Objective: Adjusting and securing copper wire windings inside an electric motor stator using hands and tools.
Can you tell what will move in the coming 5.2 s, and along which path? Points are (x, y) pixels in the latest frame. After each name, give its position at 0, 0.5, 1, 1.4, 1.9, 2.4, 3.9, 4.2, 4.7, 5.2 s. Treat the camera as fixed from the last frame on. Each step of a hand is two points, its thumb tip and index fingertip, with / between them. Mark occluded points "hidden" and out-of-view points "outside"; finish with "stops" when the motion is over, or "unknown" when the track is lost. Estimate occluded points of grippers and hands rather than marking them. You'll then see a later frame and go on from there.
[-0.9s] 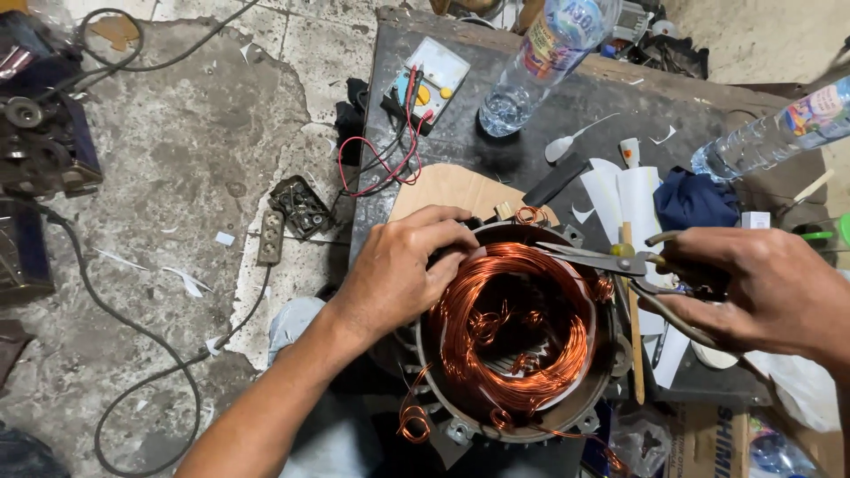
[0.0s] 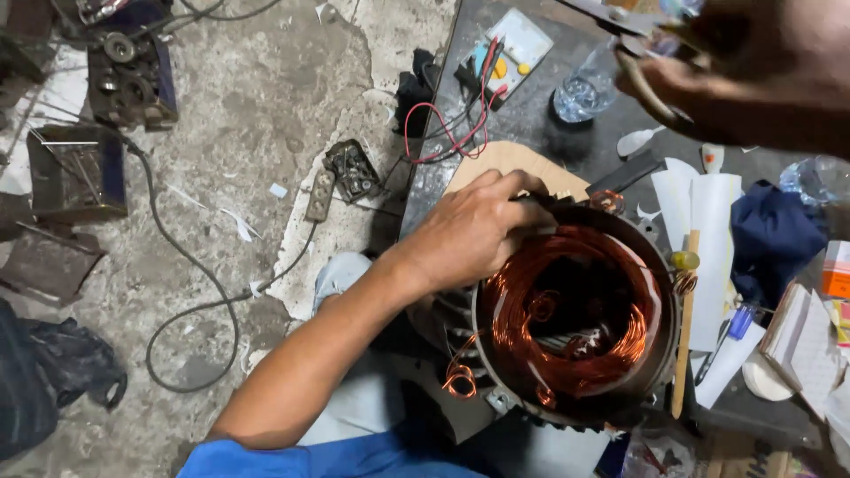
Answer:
large metal scissors: (640, 35) (639, 141) (676, 250) (663, 245) (660, 241) (652, 237) (656, 237) (653, 241) (652, 237) (641, 234)
left hand: (529, 239)/(551, 235) (528, 241)/(545, 229) (525, 239)/(541, 232) (521, 232)/(528, 216) (516, 231)/(527, 216) (521, 231)/(531, 221) (543, 226)/(543, 238) (536, 223)/(536, 235) (538, 229)/(541, 239) (542, 231)/(542, 242)
right hand: (621, 85)/(654, 63) (639, 171)/(710, 167) (701, 281)/(733, 265) (682, 271)/(707, 250) (708, 244)/(721, 237) (685, 240)/(712, 227) (663, 258)/(724, 245) (661, 280)/(716, 262) (673, 262)/(714, 252) (669, 247)/(712, 229)

